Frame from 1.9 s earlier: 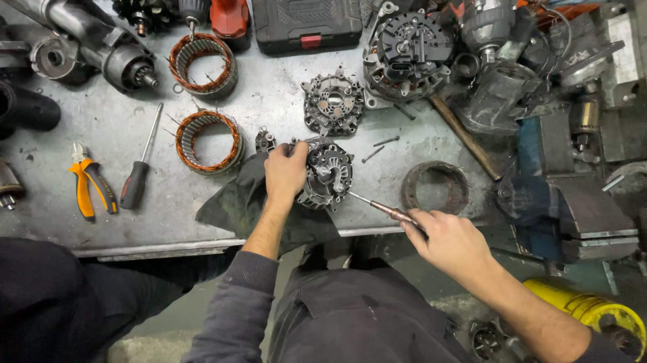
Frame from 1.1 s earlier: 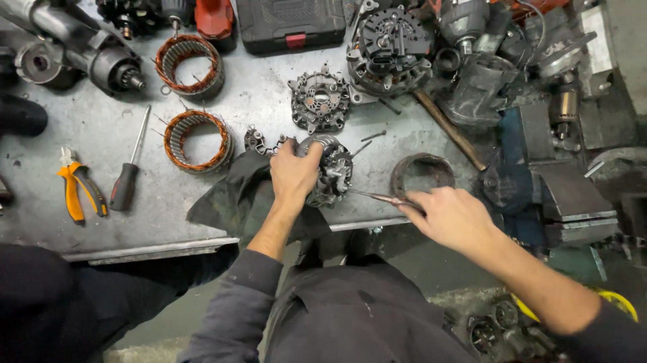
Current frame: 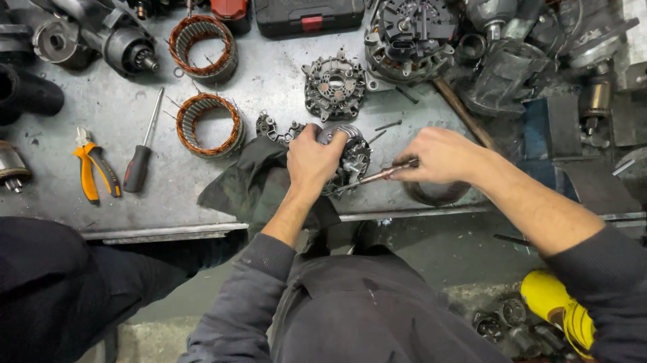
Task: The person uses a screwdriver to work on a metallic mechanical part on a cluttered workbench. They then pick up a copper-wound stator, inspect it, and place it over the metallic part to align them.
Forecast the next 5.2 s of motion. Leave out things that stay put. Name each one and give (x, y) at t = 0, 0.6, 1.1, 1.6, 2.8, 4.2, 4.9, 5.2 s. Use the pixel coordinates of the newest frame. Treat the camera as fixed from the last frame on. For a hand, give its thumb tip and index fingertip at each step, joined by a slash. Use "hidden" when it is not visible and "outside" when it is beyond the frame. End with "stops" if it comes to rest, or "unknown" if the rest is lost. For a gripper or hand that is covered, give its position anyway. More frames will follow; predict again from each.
round metal alternator housing: (345, 159) (349, 158) (349, 160) (406, 249) (343, 200) (327, 186) (321, 183) (322, 182)
screwdriver with reddish-brown handle: (385, 173) (388, 190) (435, 191) (508, 186) (456, 237) (437, 229) (415, 221) (409, 227)
left hand: (341, 133)/(324, 135) (343, 130)/(324, 133) (323, 121)/(318, 135) (327, 203)/(353, 202) (306, 172)/(308, 181) (281, 163)/(293, 160) (274, 162)/(285, 159) (278, 162)/(288, 163)
right hand: (395, 179)/(399, 164) (399, 193)/(401, 189) (457, 195)/(452, 193) (527, 193)/(502, 187) (537, 260)/(482, 225) (461, 249)/(446, 217) (445, 244)/(435, 213) (441, 245)/(429, 216)

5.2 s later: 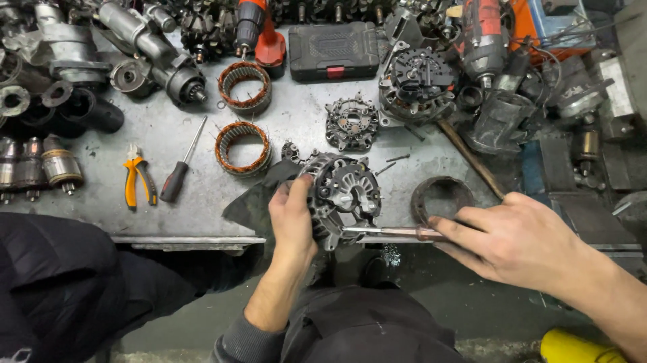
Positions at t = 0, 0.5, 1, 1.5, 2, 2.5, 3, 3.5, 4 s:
round metal alternator housing: (341, 198) (344, 202) (325, 188) (375, 238) (395, 252) (360, 208) (369, 214) (352, 216) (355, 218)
screwdriver with reddish-brown handle: (417, 234) (417, 238) (436, 235) (552, 266) (553, 265) (505, 263) (432, 253) (446, 243) (435, 240)
left hand: (305, 177)/(312, 180) (313, 180)/(318, 182) (275, 173)/(299, 165) (304, 205)/(361, 183) (311, 234)/(335, 222) (315, 186)/(318, 196) (362, 202)/(349, 198) (325, 193)/(329, 191) (326, 192)/(332, 191)
right hand: (445, 251)/(434, 223) (449, 255)/(440, 229) (469, 259)/(464, 226) (576, 289)/(569, 258) (588, 266)/(573, 251) (545, 288)/(546, 255) (496, 279)/(480, 247) (476, 253)/(473, 232) (464, 253)/(470, 230)

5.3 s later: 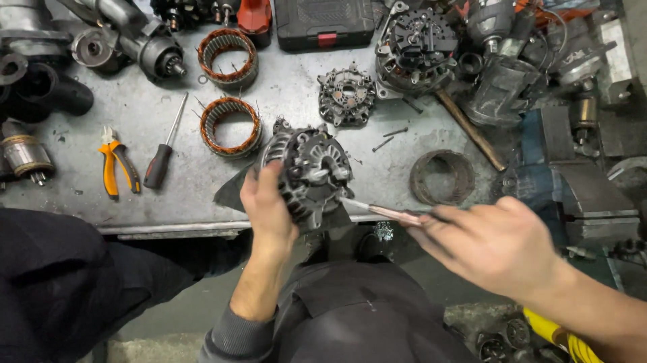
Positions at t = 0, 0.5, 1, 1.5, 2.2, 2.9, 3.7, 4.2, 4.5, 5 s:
round metal alternator housing: (307, 174) (304, 183) (305, 187) (311, 196) (335, 221) (319, 201) (294, 188) (303, 188) (302, 194) (315, 194)
screwdriver with reddish-brown handle: (409, 218) (409, 218) (405, 219) (386, 216) (381, 220) (385, 246) (408, 227) (406, 238) (404, 247) (396, 224)
left hand: (273, 163)/(282, 156) (252, 173)/(286, 154) (261, 177)/(280, 163) (280, 185)/(288, 168) (300, 199)/(314, 189) (286, 182)/(299, 174) (253, 178)/(271, 169) (250, 181)/(285, 158) (253, 186)/(282, 160) (273, 188)/(283, 174)
right hand: (421, 233)/(431, 222) (431, 225)/(431, 223) (428, 227)/(437, 202) (417, 224)/(418, 198) (402, 226)/(402, 199) (413, 260)/(417, 234) (423, 233)/(424, 223) (498, 279)/(478, 264) (422, 265)/(429, 239) (421, 232)/(430, 209)

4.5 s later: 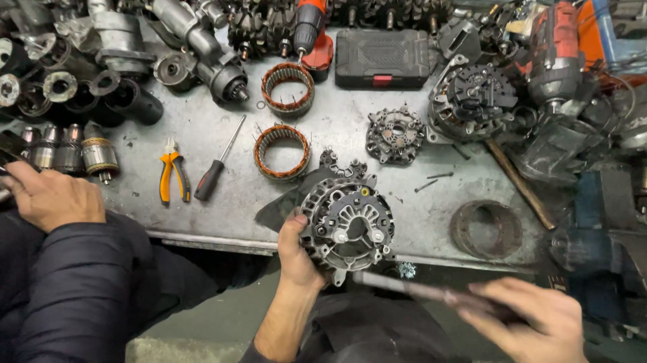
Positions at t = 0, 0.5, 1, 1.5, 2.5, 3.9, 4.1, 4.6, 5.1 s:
round metal alternator housing: (347, 227) (358, 227) (347, 222) (343, 216) (366, 239) (372, 226) (382, 217) (396, 203) (398, 206)
screwdriver with reddish-brown handle: (447, 296) (440, 271) (434, 262) (425, 266) (509, 254) (441, 203) (442, 199) (441, 205) (445, 205)
dark cloth rag: (284, 206) (284, 206) (284, 206) (284, 206) (284, 206) (284, 206) (284, 206) (284, 206) (328, 221)
left hand: (302, 213)/(330, 191) (319, 217)/(329, 203) (308, 212)/(320, 192) (312, 213)/(314, 202) (347, 262)/(336, 239) (338, 209)/(354, 205) (348, 201)/(362, 197) (365, 187)/(373, 189) (374, 182)/(357, 199)
right hand: (465, 319)/(475, 293) (466, 284)/(478, 262) (467, 278)/(475, 255) (454, 283)/(462, 258) (525, 263)/(511, 265) (439, 242)/(435, 217) (438, 246)/(439, 216) (425, 257)/(438, 233) (378, 282)/(388, 268)

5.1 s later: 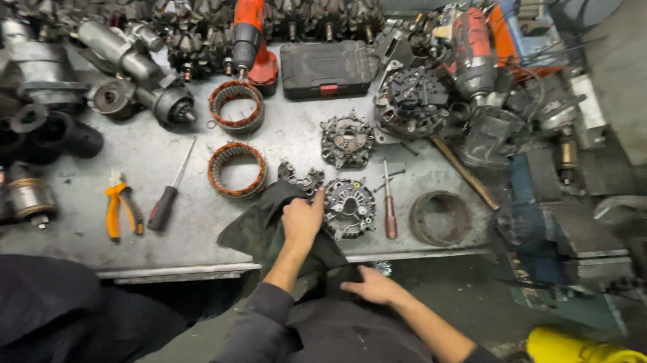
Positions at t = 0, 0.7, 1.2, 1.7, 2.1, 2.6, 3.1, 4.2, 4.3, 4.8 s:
dark cloth rag: (275, 237) (304, 256) (278, 236) (276, 230) stops
left hand: (323, 189)/(310, 208) (320, 194)/(311, 214) (344, 247)/(322, 202) (344, 245)/(325, 193) (344, 242)/(324, 192) (344, 242)/(324, 192) (338, 237)/(325, 192) stops
right hand: (344, 286)/(352, 270) (363, 268)/(356, 266) (367, 255)/(366, 235) (361, 252)/(354, 229) (379, 248)/(363, 229) (370, 257)/(364, 229) (349, 259)/(339, 218) (365, 266)/(339, 221) (353, 262)/(333, 218) (355, 267)/(335, 222)

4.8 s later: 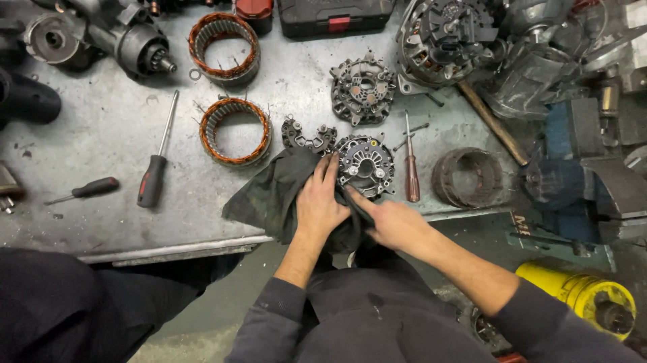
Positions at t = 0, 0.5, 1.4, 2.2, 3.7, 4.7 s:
dark cloth rag: (280, 200) (280, 199) (282, 198) (281, 197) (279, 197) (306, 202)
left hand: (348, 197)/(335, 152) (355, 207)/(333, 153) (354, 201)/(334, 153) (349, 198)/(332, 150) (352, 209)/(329, 150) (333, 223)/(338, 202)
right hand: (370, 232)/(348, 185) (383, 235)/(365, 188) (370, 234)/(355, 183) (370, 228)/(347, 183) (373, 226)/(370, 190) (369, 226)/(352, 221)

